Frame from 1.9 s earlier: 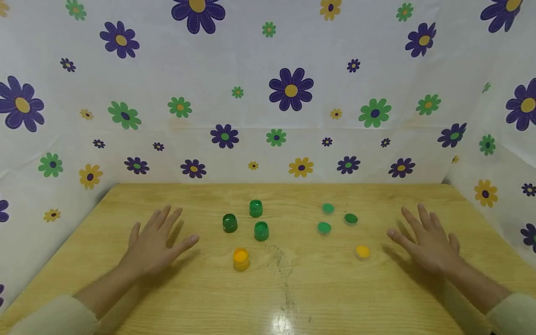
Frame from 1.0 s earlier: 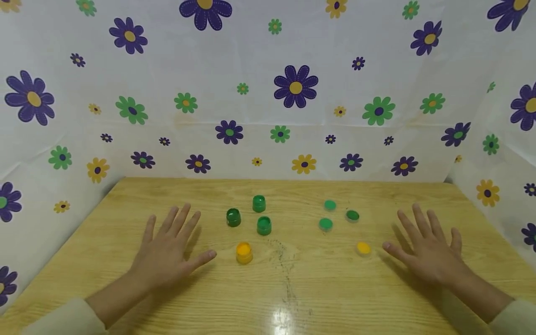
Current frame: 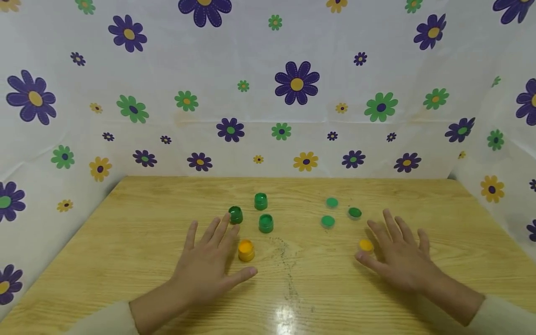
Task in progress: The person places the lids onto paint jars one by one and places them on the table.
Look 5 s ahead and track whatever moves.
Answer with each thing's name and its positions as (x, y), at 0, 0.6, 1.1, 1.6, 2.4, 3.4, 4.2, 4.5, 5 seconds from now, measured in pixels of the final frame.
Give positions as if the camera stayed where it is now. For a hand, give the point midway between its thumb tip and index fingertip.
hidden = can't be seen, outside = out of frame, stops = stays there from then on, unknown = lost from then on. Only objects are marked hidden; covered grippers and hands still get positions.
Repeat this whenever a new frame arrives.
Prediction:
small yellow paint jar: (245, 250) (245, 250) (245, 250) (247, 250) (270, 262) (291, 258) (295, 262) stops
yellow jar lid: (366, 246) (366, 246) (366, 246) (365, 246) (324, 262) (300, 252) (297, 259) stops
left hand: (240, 240) (242, 246) (239, 247) (242, 246) (264, 257) (285, 253) (286, 259) (285, 263) (283, 259)
right hand: (349, 232) (349, 236) (348, 242) (348, 243) (308, 258) (288, 248) (285, 257) (287, 260) (286, 254)

